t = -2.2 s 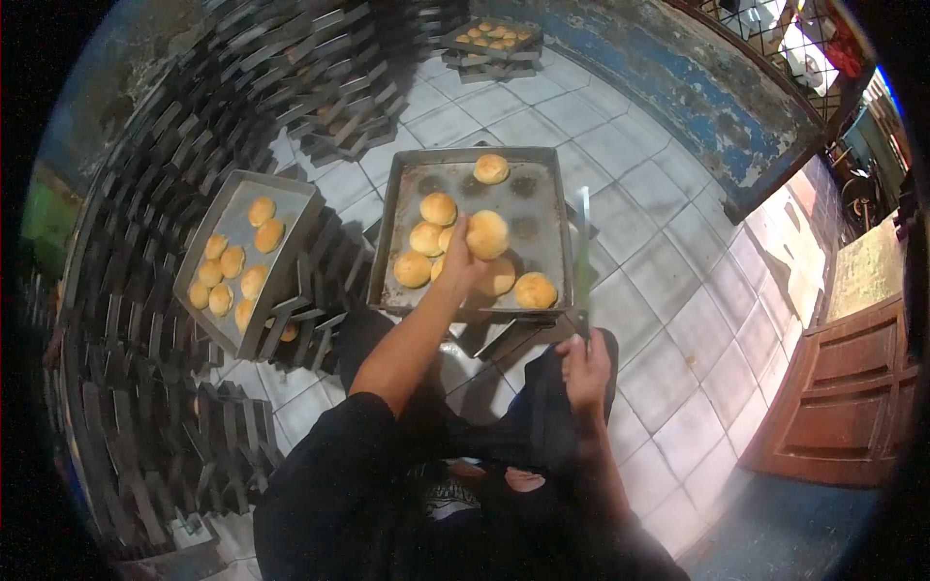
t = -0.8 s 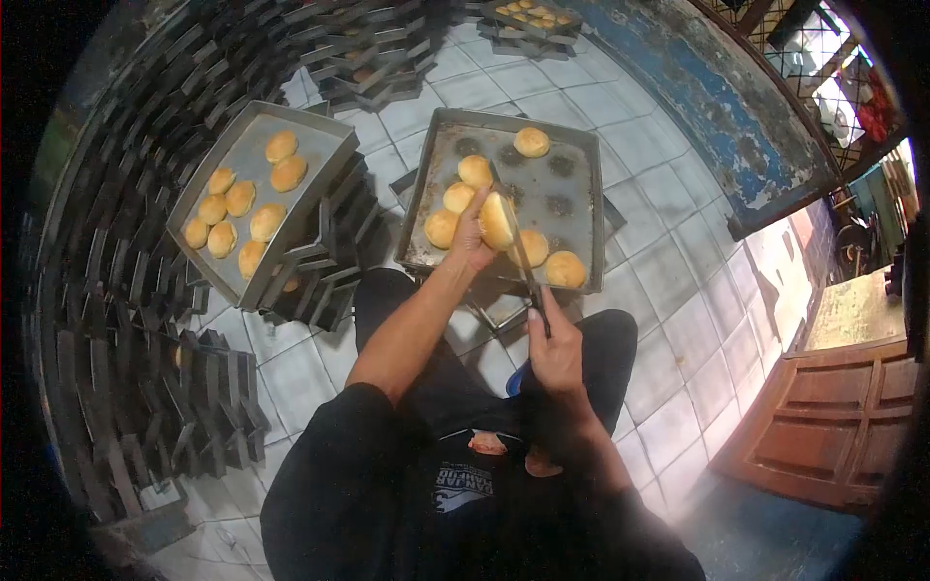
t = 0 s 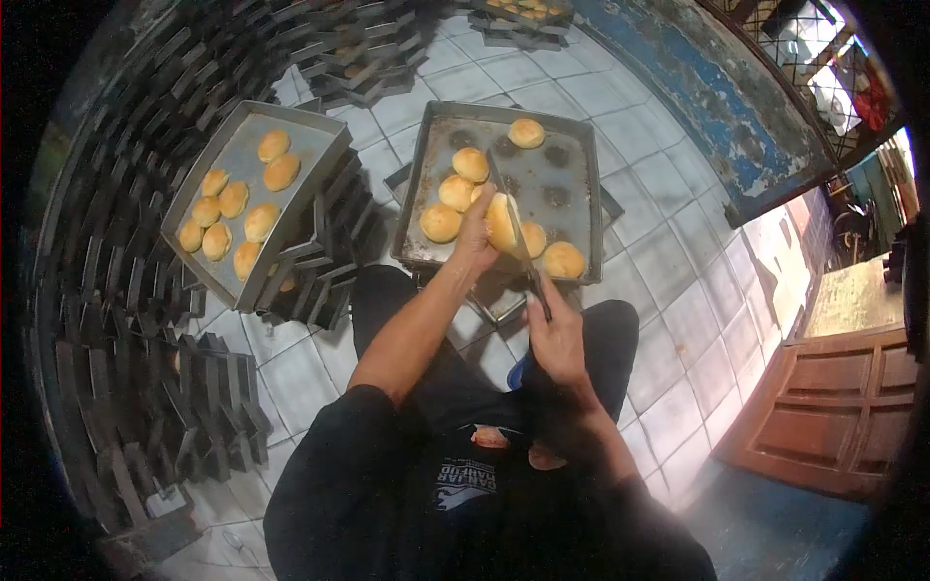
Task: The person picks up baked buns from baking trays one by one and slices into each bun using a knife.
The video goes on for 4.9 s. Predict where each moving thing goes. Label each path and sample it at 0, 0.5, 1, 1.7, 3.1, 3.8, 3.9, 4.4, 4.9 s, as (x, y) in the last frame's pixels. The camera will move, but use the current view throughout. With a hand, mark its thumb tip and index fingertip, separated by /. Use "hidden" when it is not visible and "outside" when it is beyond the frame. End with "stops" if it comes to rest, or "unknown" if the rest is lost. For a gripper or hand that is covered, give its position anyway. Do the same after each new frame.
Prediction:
long knife with black handle: (522, 244) (525, 241) (526, 244) (521, 278) (625, 281) (646, 286) (648, 288) (633, 275) (623, 273)
stained metal baking tray: (504, 190) (504, 190) (504, 190) (504, 190) (504, 190) (510, 176) (501, 166) (288, 156) (247, 183)
golden baked bun: (503, 222) (509, 228) (513, 233) (496, 220) (539, 175) (569, 184) (561, 175) (336, 100) (283, 125)
left hand: (486, 186)/(503, 192) (488, 187)/(507, 194) (495, 190)/(513, 200) (465, 178)/(493, 188) (480, 142)/(494, 157) (425, 183)/(408, 193) (415, 174)/(396, 185) (193, 221)/(199, 231) (142, 225)/(133, 226)
right hand: (532, 301)/(541, 275) (536, 289)/(543, 260) (532, 285)/(540, 260) (541, 331)/(544, 309) (626, 328)/(636, 312) (631, 337)/(639, 321) (632, 339)/(639, 322) (623, 331)/(626, 315) (618, 325)/(621, 314)

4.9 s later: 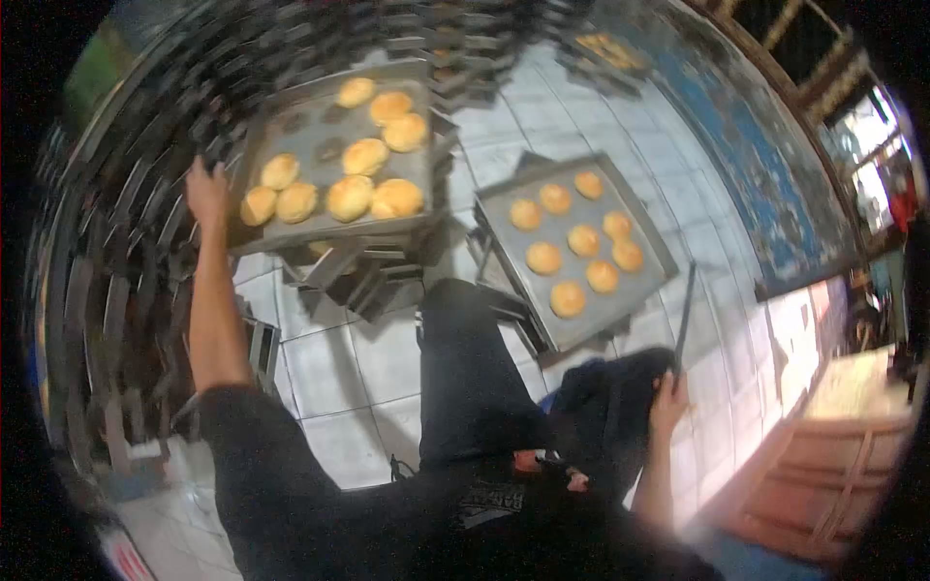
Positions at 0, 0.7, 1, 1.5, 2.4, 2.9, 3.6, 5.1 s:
long knife with black handle: (683, 328) (705, 337) (700, 340) (597, 325) (602, 322) (610, 308) (600, 336) (650, 392)
golden baked bun: (567, 298) (577, 302) (584, 305) (559, 283) (582, 296) (598, 312) (596, 307) (603, 318)
left hand: (216, 162)/(204, 159) (577, 284)/(554, 285) (592, 306)/(569, 289) (537, 252)/(561, 261) (568, 265)/(575, 268) (587, 282)/(590, 282) (586, 276)/(590, 281) (570, 269)/(566, 270)
right hand: (671, 372)/(673, 364) (687, 373)/(689, 363) (685, 374)/(687, 363) (601, 381)/(609, 359) (602, 380)/(610, 357) (609, 357)/(617, 336) (602, 388)/(607, 367) (656, 445)/(657, 429)

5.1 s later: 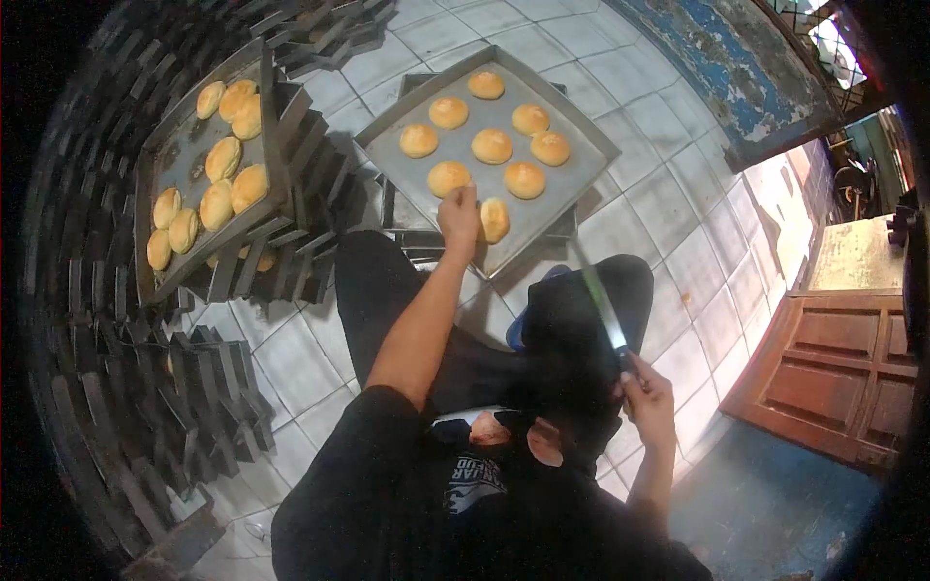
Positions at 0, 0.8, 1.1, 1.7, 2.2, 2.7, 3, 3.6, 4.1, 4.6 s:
long knife with black handle: (603, 308) (557, 222) (513, 211) (501, 229) (511, 196) (509, 197) (512, 201) (498, 220) (501, 241) (613, 243)
golden baked bun: (449, 179) (477, 173) (448, 170) (458, 177) (490, 191) (492, 192) (502, 199) (479, 185) (474, 180) (458, 200)
left hand: (470, 184)/(470, 185) (476, 167)/(470, 157) (420, 147)/(444, 146) (435, 148)/(455, 149) (470, 154)/(488, 159) (470, 155)/(485, 158) (485, 163)/(497, 165) (455, 148)/(472, 151) (445, 147)/(464, 154) (412, 130)/(392, 137)
right hand: (624, 375)/(625, 352) (569, 303)/(575, 276) (534, 290)/(543, 261) (522, 301)/(530, 272) (530, 268)/(537, 239) (524, 257)/(531, 230) (528, 265)/(533, 233) (522, 276)/(524, 246) (521, 293)/(522, 265) (618, 306)/(622, 290)

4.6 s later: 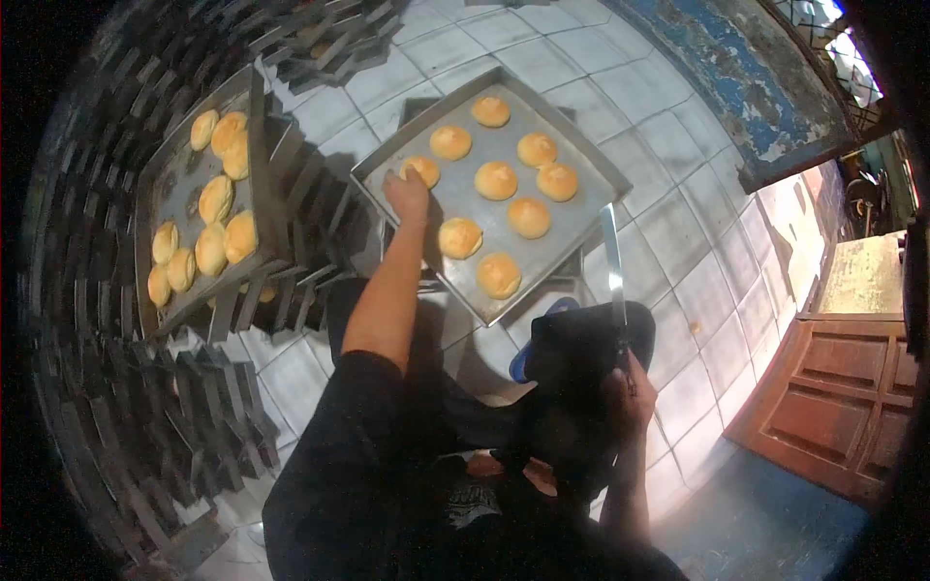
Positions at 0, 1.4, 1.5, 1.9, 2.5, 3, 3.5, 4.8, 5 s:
long knife with black handle: (618, 298) (474, 265) (472, 251) (479, 236) (472, 262) (485, 281) (485, 285) (640, 282) (558, 265)
golden baked bun: (420, 173) (446, 215) (452, 218) (468, 224) (453, 216) (462, 220) (459, 215) (419, 200) (419, 200)
golden baked bun: (527, 218) (527, 218) (527, 218) (527, 218) (527, 218) (527, 218) (527, 218) (545, 219) (493, 203)
left hand: (411, 165)/(390, 170) (416, 180)/(443, 188) (424, 181)/(450, 192) (440, 184)/(462, 199) (417, 178)/(443, 185) (424, 180)/(451, 191) (419, 177)/(448, 190) (547, 209)/(525, 194) (460, 183)/(490, 181)
right hand: (618, 367)/(624, 346) (500, 338)/(510, 302) (498, 320)/(505, 282) (502, 309)/(509, 274) (499, 333)/(505, 296) (510, 339)/(515, 307) (511, 348)/(515, 319) (631, 360)/(637, 330) (566, 349)/(577, 315)

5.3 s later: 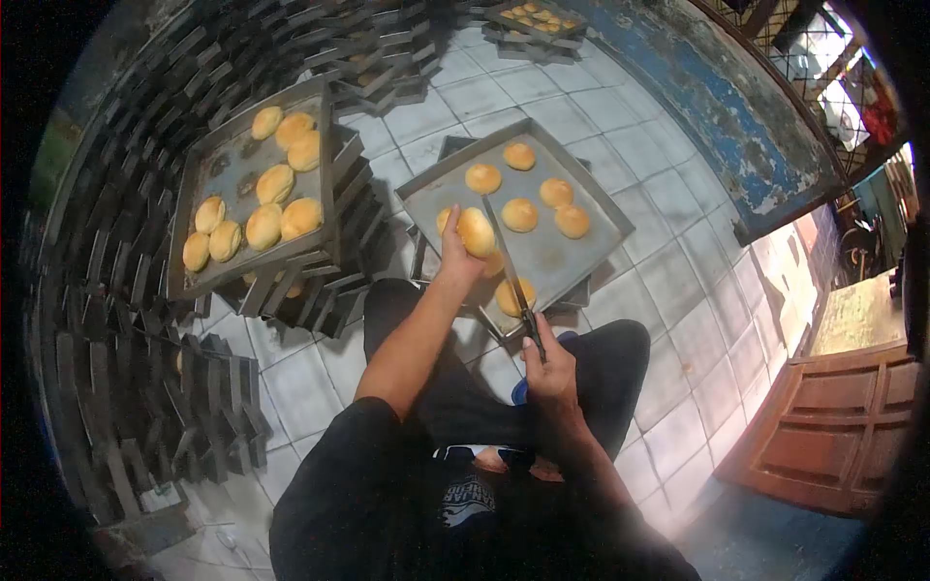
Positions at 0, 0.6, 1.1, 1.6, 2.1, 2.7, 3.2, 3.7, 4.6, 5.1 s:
long knife with black handle: (511, 276) (511, 269) (517, 259) (517, 269) (522, 291) (536, 300) (537, 301) (581, 294) (659, 280) (525, 273)
golden baked bun: (475, 232) (484, 237) (500, 246) (496, 245) (499, 250) (520, 262) (526, 265) (507, 244) (546, 259) (546, 259)
golden baked bun: (519, 215) (519, 215) (519, 215) (519, 215) (519, 215) (519, 215) (519, 215) (519, 215) (544, 217) (482, 230)
left hand: (454, 204)/(474, 212) (467, 206)/(483, 216) (488, 213)/(504, 222) (478, 212)/(497, 221) (471, 212)/(499, 223) (496, 226)/(523, 239) (496, 232)/(527, 243) (483, 214)/(506, 221) (554, 214)/(529, 203) (460, 200)/(485, 209)
right hand: (528, 342)/(537, 317) (529, 336)/(536, 310) (531, 320)/(540, 293) (536, 330)/(542, 302) (536, 345)/(544, 316) (540, 351)/(549, 325) (543, 348)/(550, 322) (615, 363)/(616, 343) (656, 336)/(648, 329) (539, 341)/(548, 314)

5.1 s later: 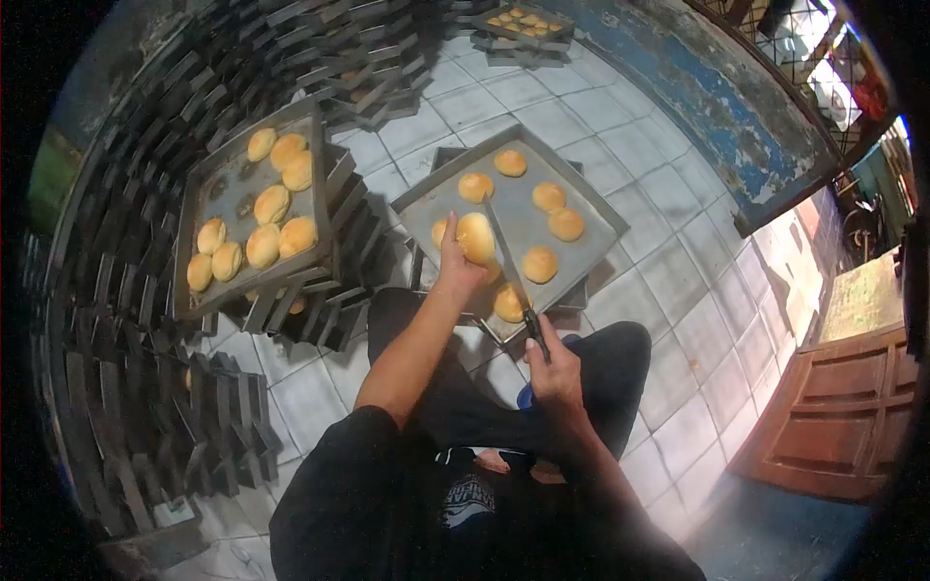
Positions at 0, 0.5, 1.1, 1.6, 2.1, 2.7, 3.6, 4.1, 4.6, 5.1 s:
long knife with black handle: (514, 279) (506, 288) (524, 260) (526, 269) (524, 279) (524, 306) (627, 301) (635, 291) (634, 289) (509, 266)
golden baked bun: (474, 238) (474, 238) (510, 262) (514, 265) (512, 265) (502, 258) (509, 243) stops
golden baked bun: (475, 186) (475, 186) (475, 186) (475, 186) (475, 186) (475, 186) (475, 186) (475, 190) (499, 192) (469, 223)
left hand: (450, 211)/(475, 218) (449, 210)/(470, 220) (495, 229)/(506, 238) (499, 232)/(509, 240) (496, 231)/(508, 238) (484, 224)/(498, 230) (473, 188)/(480, 198) (477, 179)/(467, 188) (508, 182)/(493, 180) (444, 199)/(466, 203)
right hand: (531, 345)/(540, 317) (522, 353)/(533, 324) (538, 320)/(544, 296) (537, 318)/(544, 294) (536, 323)/(540, 299) (542, 355)/(549, 329) (629, 373)/(633, 360) (635, 359)/(638, 345) (633, 352)/(637, 339) (532, 332)/(537, 308)

